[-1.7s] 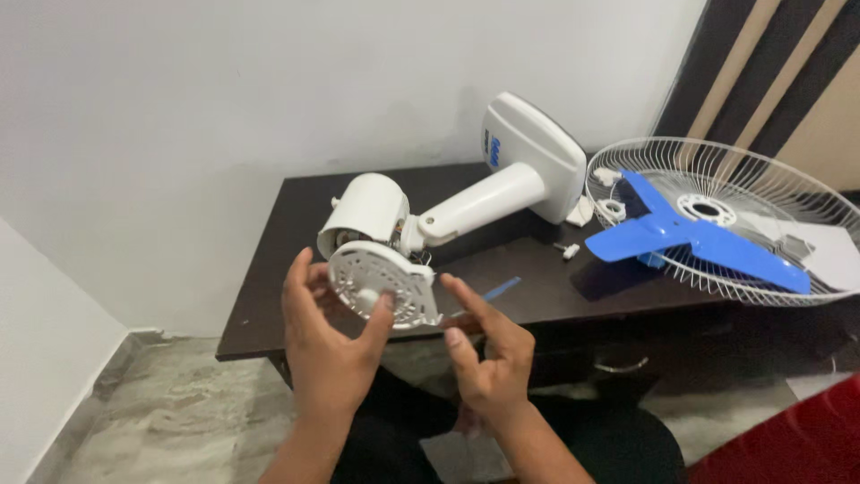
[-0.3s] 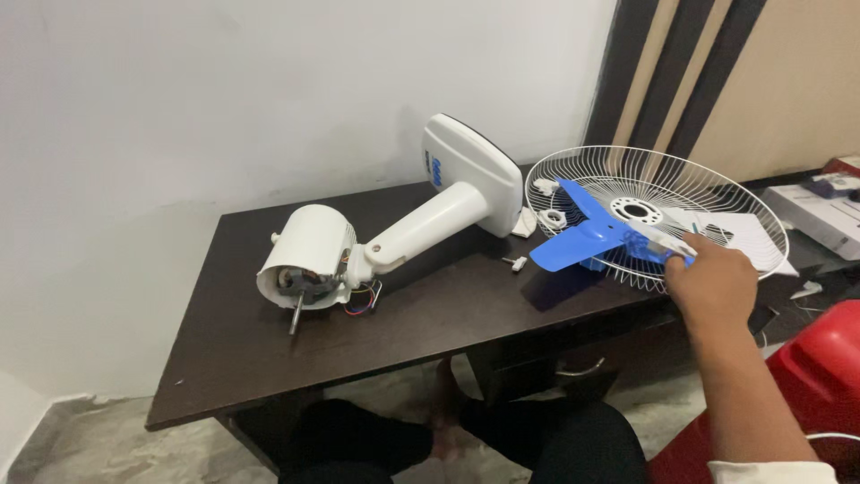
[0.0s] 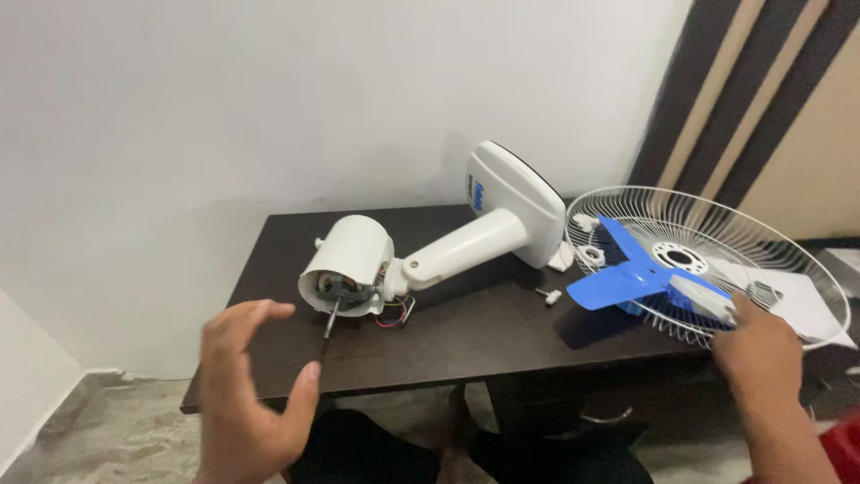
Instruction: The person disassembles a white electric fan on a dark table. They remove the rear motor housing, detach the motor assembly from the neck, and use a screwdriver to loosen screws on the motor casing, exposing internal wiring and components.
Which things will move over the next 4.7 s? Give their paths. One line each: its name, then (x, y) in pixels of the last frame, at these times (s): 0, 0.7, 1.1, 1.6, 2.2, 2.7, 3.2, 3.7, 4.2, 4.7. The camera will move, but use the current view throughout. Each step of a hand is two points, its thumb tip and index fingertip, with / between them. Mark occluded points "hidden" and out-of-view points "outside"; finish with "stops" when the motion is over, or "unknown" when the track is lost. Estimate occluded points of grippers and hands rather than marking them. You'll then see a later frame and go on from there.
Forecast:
white perforated motor cover plate: (704, 300) (719, 301) (680, 326) stops
white cylindrical motor housing: (348, 262) (348, 262) (348, 262) (348, 262) (357, 272) (357, 268) (357, 285) (366, 295) (366, 294) (345, 279)
left hand: (308, 364)/(257, 305) (285, 295)/(259, 281) (293, 250)/(265, 247) (308, 258)/(300, 250) (332, 273)/(317, 274) (339, 279)/(301, 257) (292, 262)/(330, 257) (301, 268)/(323, 242) (317, 287)/(320, 242) (287, 259)/(303, 239)
right hand: (727, 332)/(736, 295) (751, 321)/(777, 276) (486, 302)/(511, 268) (448, 273)/(438, 284) (436, 248)/(443, 252) (436, 252)/(438, 253) (434, 249)/(431, 253) (439, 247)/(435, 251) stops

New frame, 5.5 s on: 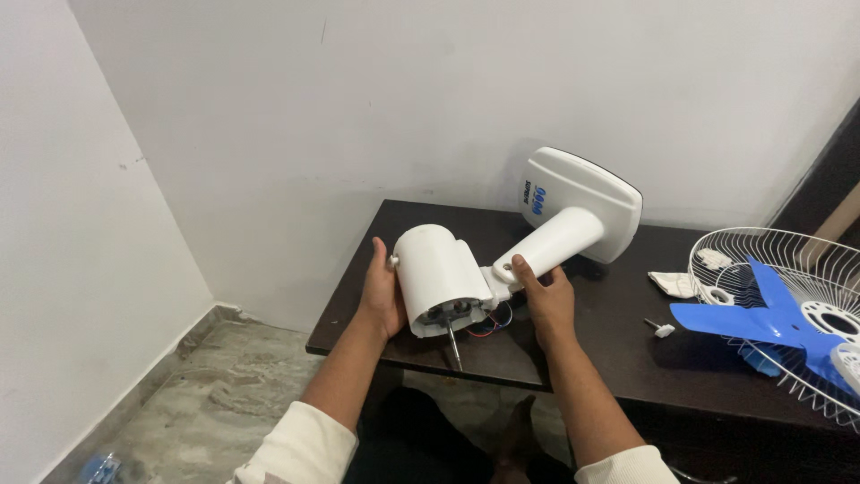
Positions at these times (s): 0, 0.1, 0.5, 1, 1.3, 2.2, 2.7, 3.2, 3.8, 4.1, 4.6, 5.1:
white cylindrical motor housing: (439, 274) (442, 274) (436, 265) (408, 254) (426, 258) (439, 250) (437, 251) (438, 253) (442, 254) (445, 255) (435, 261) (423, 263)
white fan stand with motor: (547, 246) (548, 243) (545, 242) (507, 226) (515, 222) (529, 212) (533, 210) (540, 213) (537, 207) (537, 209) (534, 212) (524, 212)
small blue screwdriver: hidden hidden hidden hidden hidden (512, 261) (521, 258) (530, 259) (534, 255) (534, 256) (525, 261) (519, 256)
left hand: (382, 236)/(427, 245) (390, 240)/(426, 246) (388, 233)/(410, 238) (353, 235)/(368, 231) (378, 232)/(388, 228) (405, 246)/(411, 227) (408, 248)/(417, 230) (410, 263)/(405, 215) (417, 266)/(403, 218) (427, 263)/(405, 224) (416, 265)/(400, 227) (403, 263)/(389, 225)
right hand: (517, 258)/(526, 262) (519, 258)/(528, 261) (527, 253)/(573, 251) (441, 319)/(460, 315) (461, 300)/(474, 300) (496, 276)/(504, 279) (500, 271)/(511, 278) (508, 272)/(517, 280) (515, 269)/(521, 275) (515, 270)/(520, 277) (508, 276)/(513, 280) (500, 273)/(507, 275)

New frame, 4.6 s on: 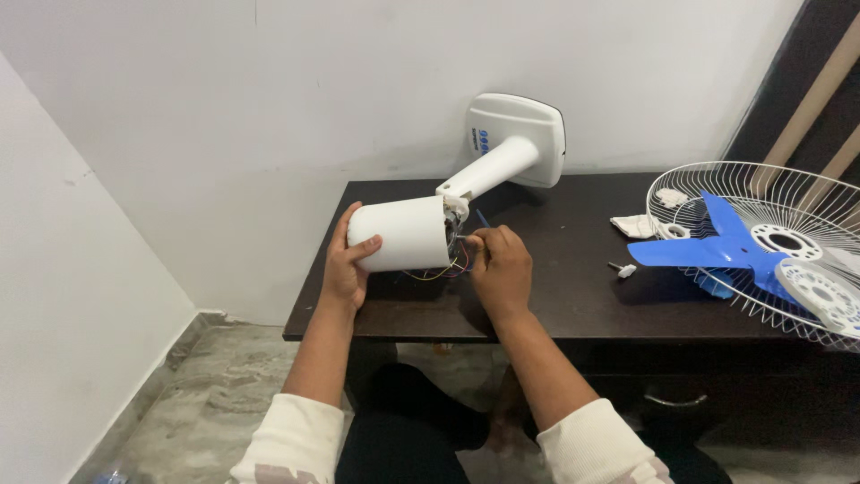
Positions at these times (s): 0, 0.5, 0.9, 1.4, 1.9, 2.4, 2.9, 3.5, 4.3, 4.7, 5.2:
white cylindrical motor housing: (399, 234) (388, 237) (368, 239) (319, 250) (368, 218) (364, 203) (391, 212) (405, 214) (721, 167) (745, 158) (718, 173)
white fan stand with motor: (486, 169) (476, 171) (497, 171) (509, 184) (491, 176) (489, 165) (491, 172) (495, 170) (495, 170) (495, 170) (485, 170)
left hand: (378, 240)/(359, 205) (365, 240)/(347, 205) (337, 239)/(328, 215) (277, 257)/(268, 248) (314, 229)/(336, 211) (308, 228)/(333, 207) (343, 221)/(343, 204) (368, 227)/(363, 210) (380, 229)/(388, 219) (396, 242)/(395, 216) (402, 245)/(398, 226)
right hand: (469, 236)/(475, 239) (461, 234)/(468, 235) (471, 238)/(481, 240) (471, 258)/(481, 259) (464, 249)/(469, 248) (475, 230)/(480, 227) (477, 230)/(476, 221) (464, 253)/(477, 224) (721, 196)/(728, 193) (725, 194)/(730, 191) (736, 187)/(746, 183)

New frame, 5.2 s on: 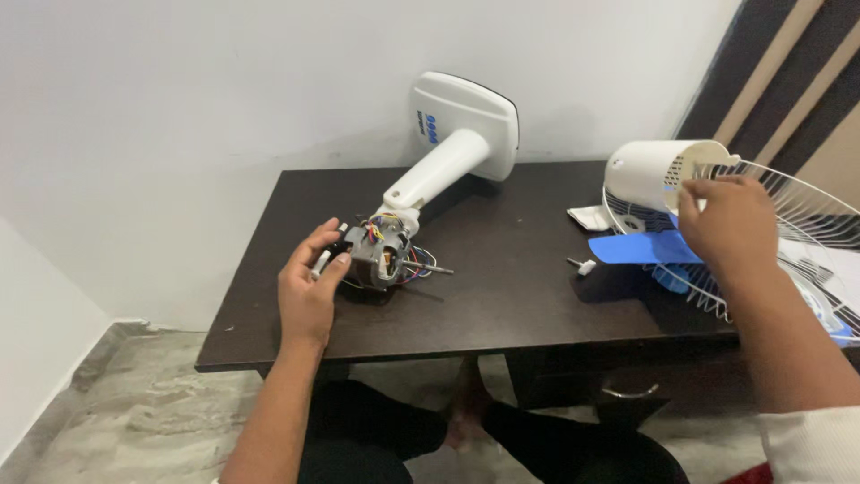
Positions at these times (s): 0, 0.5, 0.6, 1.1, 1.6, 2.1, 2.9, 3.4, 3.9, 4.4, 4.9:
white fan stand with motor: (434, 171) (430, 172) (429, 177) (423, 178) (411, 176) (373, 182) stops
small blue screwdriver: hidden (461, 201) (426, 239) (394, 276) (410, 255) (417, 258) (402, 261) (382, 270) (381, 274) stops
left hand: (343, 255)/(339, 233) (327, 259)/(315, 239) (324, 260)/(314, 240) (324, 260)/(317, 237) (312, 252)/(328, 254) (334, 271)/(336, 250) (353, 268)/(343, 244) (358, 265)/(352, 246) (358, 263)/(353, 244) (358, 268)/(353, 243) (359, 274)/(356, 245)
right hand: (682, 188)/(690, 185) (474, 246)/(465, 206) (435, 254)/(435, 218) (403, 277)/(398, 280) (424, 268)/(415, 270) (431, 266)/(421, 270) (413, 273)/(406, 274) (395, 285)/(390, 286) (397, 287)/(390, 289) (395, 288)/(388, 290) (389, 298)/(398, 295)

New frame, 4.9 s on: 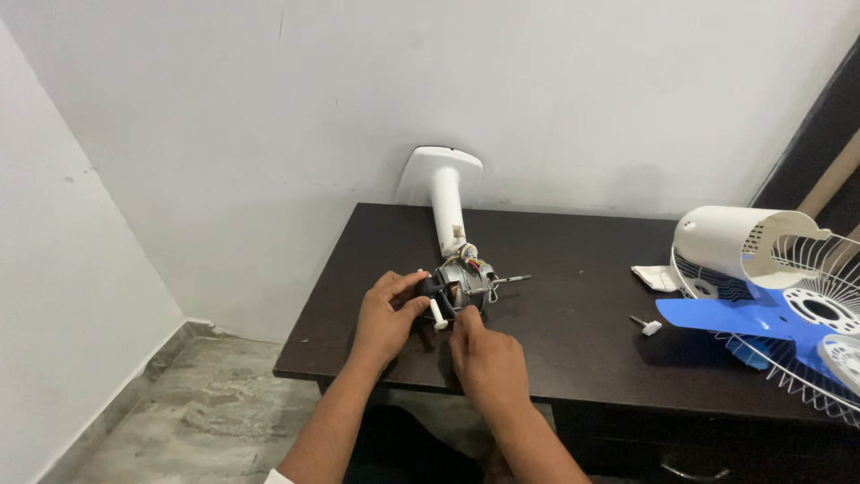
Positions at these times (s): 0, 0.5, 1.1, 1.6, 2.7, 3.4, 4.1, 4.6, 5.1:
right hand: (455, 327)/(464, 325) (458, 319)/(458, 320) (453, 312)/(458, 315) (459, 310)/(461, 307) (464, 298)/(462, 314) (460, 305)/(458, 313) (455, 311)/(452, 320) (455, 307)/(452, 320) (458, 314)/(450, 312)

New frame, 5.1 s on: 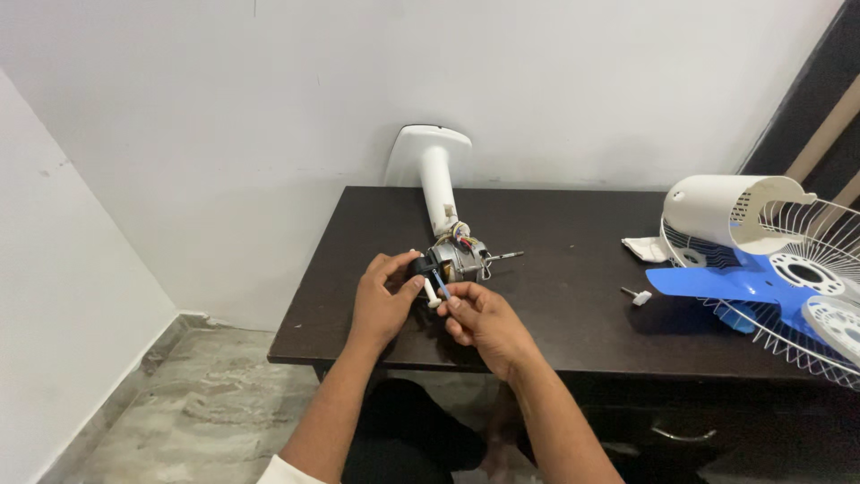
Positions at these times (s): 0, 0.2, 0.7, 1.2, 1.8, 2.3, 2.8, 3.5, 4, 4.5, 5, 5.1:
left hand: (422, 280)/(419, 254) (426, 283)/(420, 255) (440, 299)/(423, 247) (440, 303)/(425, 250) (442, 303)/(427, 253) (442, 305)/(427, 254) (443, 304)/(428, 252) (437, 279)/(424, 255) (420, 276)/(419, 251) (436, 307)/(430, 250) (442, 304)/(427, 248) (443, 305)/(425, 245)
right hand: (450, 294)/(442, 292) (451, 296)/(442, 294) (453, 287)/(446, 299) (458, 287)/(448, 297) (458, 288)/(450, 297) (457, 288)/(452, 300) (448, 293)/(450, 283) (453, 295)/(451, 282) (460, 287)/(461, 270) (457, 292)/(453, 298) (449, 289)/(448, 300) (447, 290)/(444, 300)

